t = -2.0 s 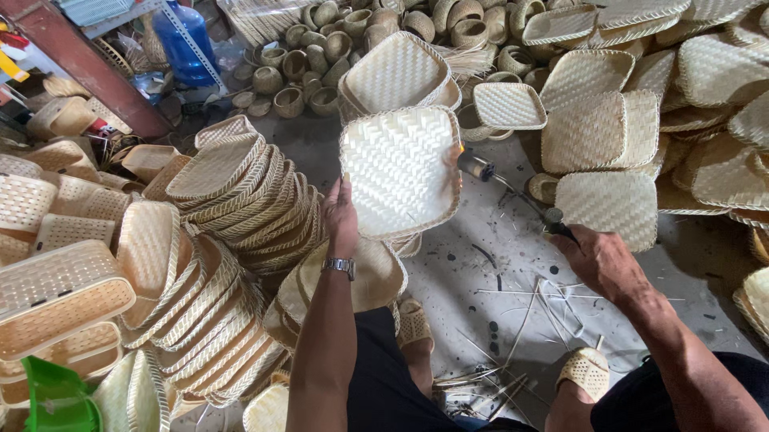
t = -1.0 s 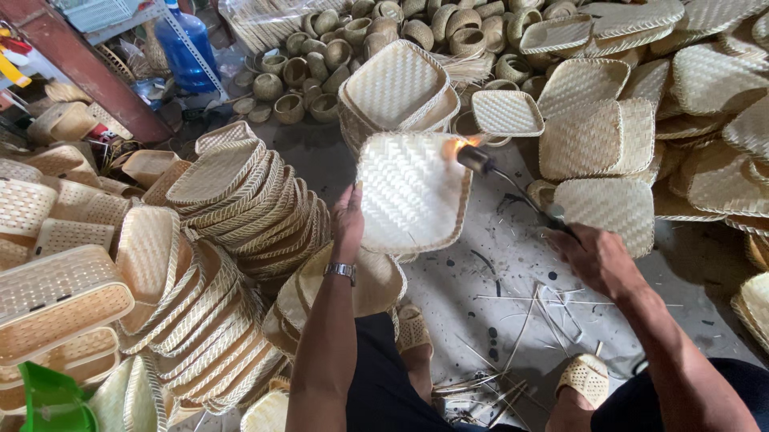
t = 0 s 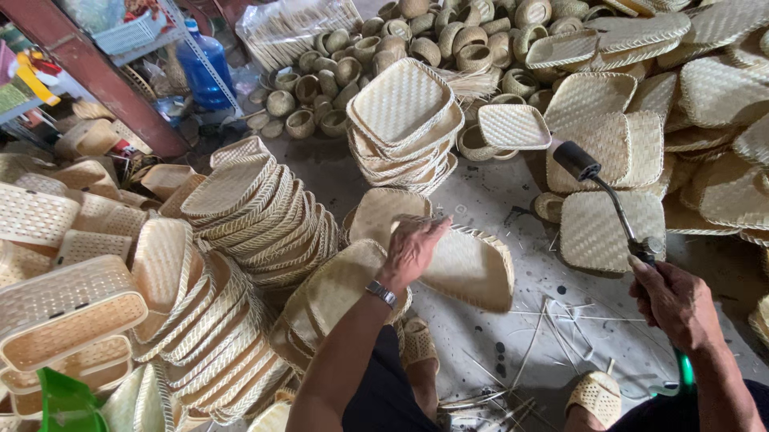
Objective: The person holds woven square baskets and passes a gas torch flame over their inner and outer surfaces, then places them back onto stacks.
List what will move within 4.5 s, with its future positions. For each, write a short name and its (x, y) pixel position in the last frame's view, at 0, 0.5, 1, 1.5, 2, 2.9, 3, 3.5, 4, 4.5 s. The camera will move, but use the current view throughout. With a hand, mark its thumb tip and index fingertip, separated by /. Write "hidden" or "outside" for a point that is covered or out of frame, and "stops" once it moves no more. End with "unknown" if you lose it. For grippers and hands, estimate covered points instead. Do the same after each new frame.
gas torch: (616, 204) (551, 225) (507, 217) (492, 222) (506, 205) (542, 198) (520, 203) (481, 224) (499, 227) (530, 149)
square woven basket: (463, 266) (442, 232) (433, 218) (426, 209) (419, 211) (418, 203) (421, 198) (408, 176) (373, 163) (400, 183)
left hand: (434, 233)/(447, 216) (434, 229)/(428, 214) (395, 205)/(398, 201) (388, 205)/(393, 198) (380, 206)/(385, 205) (358, 203)/(365, 194) (362, 202)/(369, 193) (361, 195)/(367, 186) (330, 201)/(332, 187) (336, 203)/(345, 192)
right hand: (636, 262)/(637, 290) (585, 278)/(585, 291) (554, 268)/(557, 293) (540, 272)/(547, 299) (560, 261)/(559, 266) (583, 247)/(586, 262) (568, 259)/(559, 255) (525, 267)/(528, 277) (547, 273)/(536, 265) (587, 188)/(578, 204)

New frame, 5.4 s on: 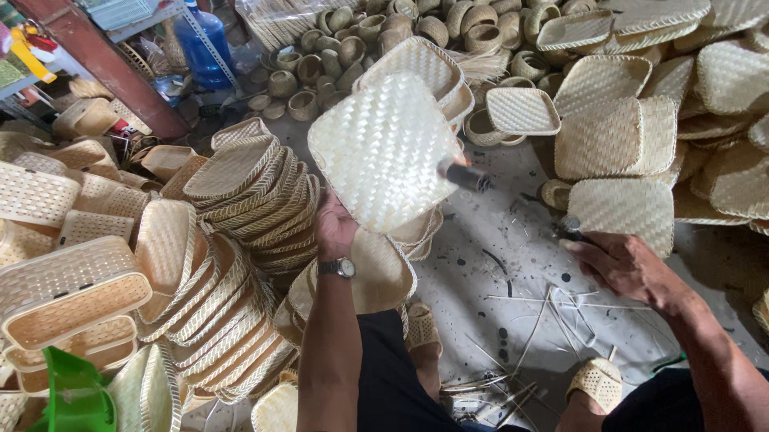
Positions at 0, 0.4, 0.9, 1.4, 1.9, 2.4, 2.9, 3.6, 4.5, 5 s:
gas torch: (526, 204) (511, 152) (497, 210) (603, 175) outside outside hidden hidden (546, 213) (555, 214)
square woven basket: (386, 152) (426, 175) (388, 151) (439, 241) outside hidden hidden hidden hidden hidden
square woven basket: (368, 271) (368, 271) (368, 271) (368, 271) (368, 271) (368, 271) (368, 271) (388, 274) (437, 196) (435, 210)
left hand: (326, 188)/(339, 176) (365, 187)/(370, 181) (342, 181)/(348, 168) (407, 207)/(415, 212) (593, 94)/(576, 92) (391, 254)/(379, 236) (368, 289)/(349, 277) (349, 324)/(340, 324) (359, 198)/(355, 188) (371, 202)/(367, 190)
right hand: (580, 252)/(575, 247) (557, 200)/(552, 211) (575, 238)/(546, 237) (632, 226)/(638, 250) outside outside (681, 253)/(682, 282) (605, 266)/(623, 286) (596, 263)/(595, 274) (585, 251)/(596, 279)

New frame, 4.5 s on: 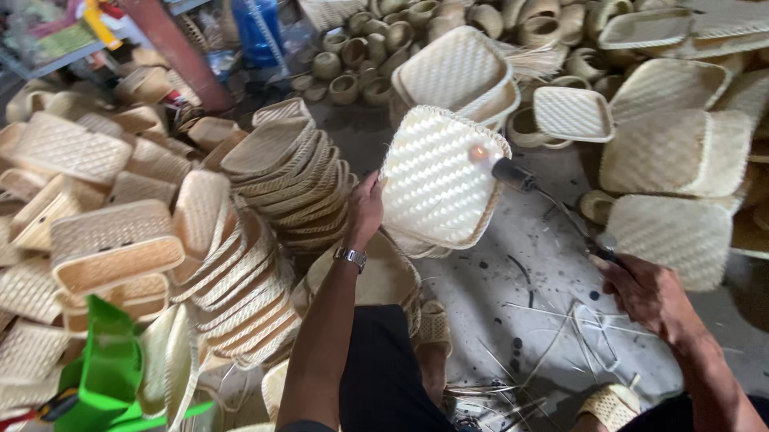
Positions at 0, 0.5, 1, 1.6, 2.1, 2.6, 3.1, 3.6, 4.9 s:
gas torch: (565, 212) (573, 213) (512, 186) (558, 194) (555, 218) (535, 230) (495, 174) (623, 144) (530, 221)
square woven basket: (442, 178) (441, 191) (425, 198) (423, 174) (419, 159) (411, 153) (444, 172) (494, 166) (445, 190)
left hand: (379, 183)/(376, 173) (391, 188)/(388, 177) (392, 193)/(394, 180) (381, 183)/(377, 174) (374, 180)/(371, 170) (373, 179)/(369, 169) (394, 184)/(392, 175) (424, 199)/(432, 188) (406, 185)/(410, 184)
right hand: (612, 267)/(610, 279) (600, 253)/(609, 283) (550, 226)/(559, 249) (591, 236)/(601, 266) (585, 252)/(590, 270) (572, 266)/(574, 286) (530, 213)/(533, 229) (575, 209)/(583, 221) (554, 270)/(559, 275)

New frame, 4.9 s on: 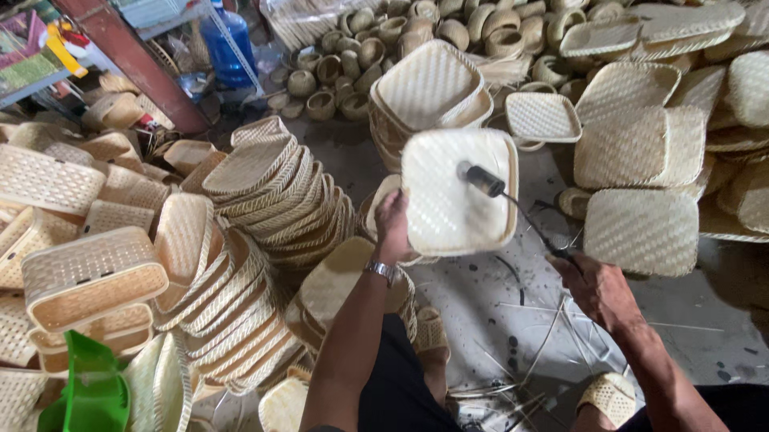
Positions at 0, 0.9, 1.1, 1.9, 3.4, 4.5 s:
gas torch: (529, 221) (526, 223) (532, 222) (543, 190) (516, 205) (602, 206)
square woven basket: (459, 192) (408, 150) (409, 150) (429, 174) (443, 191) (470, 281)
left hand: (404, 191)/(407, 190) (363, 186)/(361, 177) (362, 186)/(362, 178) (376, 186)/(375, 179) (385, 191)/(383, 183) (472, 260)/(484, 251)
right hand: (556, 267)/(560, 272) (547, 269)/(550, 266) (557, 264)/(558, 257) (571, 232)/(581, 236) (559, 252)/(556, 256) (628, 263)/(629, 283)

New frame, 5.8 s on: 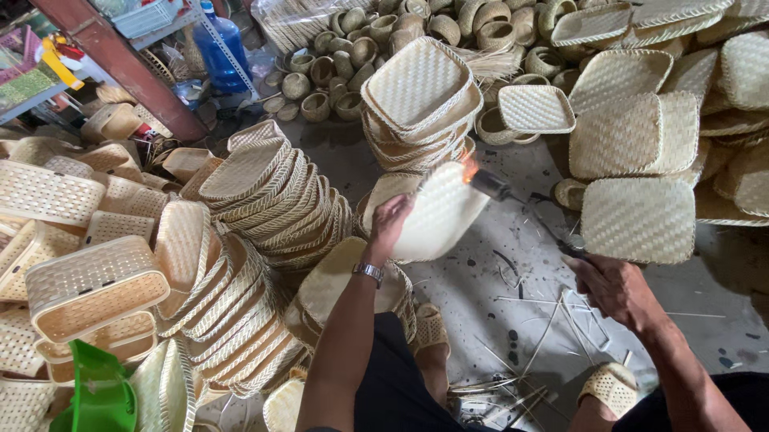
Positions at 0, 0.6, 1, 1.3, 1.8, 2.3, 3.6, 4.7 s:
gas torch: (537, 218) (558, 210) (552, 203) (531, 202) (490, 206) (484, 225) (550, 182) (477, 205)
square woven basket: (437, 212) (433, 200) (426, 202) (435, 193) (430, 179) (394, 151) (389, 153) (414, 158)
left hand: (414, 202)/(414, 197) (387, 193)/(390, 186) (378, 194)/(379, 185) (380, 193)/(387, 189) (382, 188)/(386, 183) (347, 184)/(352, 181) (328, 192)/(337, 184) (361, 184)/(368, 179)
right hand: (574, 262)/(581, 285) (587, 254)/(594, 281) (600, 248)/(593, 258) (575, 250)/(578, 270) (531, 252)/(541, 271) (538, 272)/(527, 268) (615, 225)/(608, 220) (539, 239)/(529, 236)

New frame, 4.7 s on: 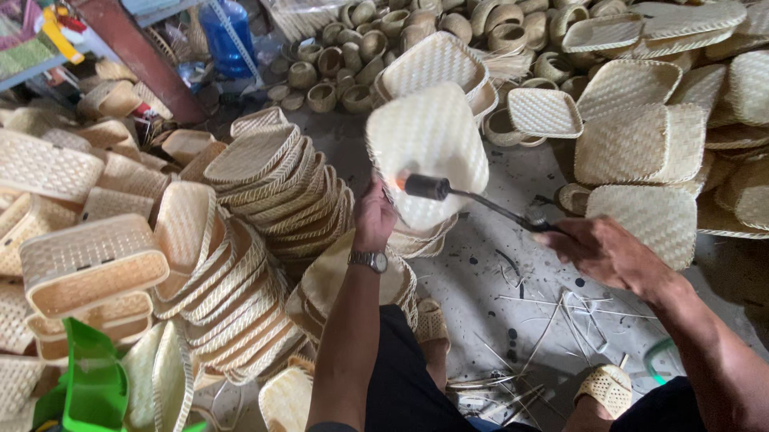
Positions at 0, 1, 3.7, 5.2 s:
gas torch: (490, 205) (631, 162) hidden (538, 199)
square woven basket: (427, 155) (458, 264) hidden hidden
square woven basket: (358, 274) (358, 274) (406, 237) (463, 219)
left hand: (372, 178)/(378, 173) (432, 229)/(433, 236) (345, 251)/(347, 251) (396, 199)/(393, 187)
right hand: (552, 242)/(541, 239) (665, 213)/(670, 246) unknown

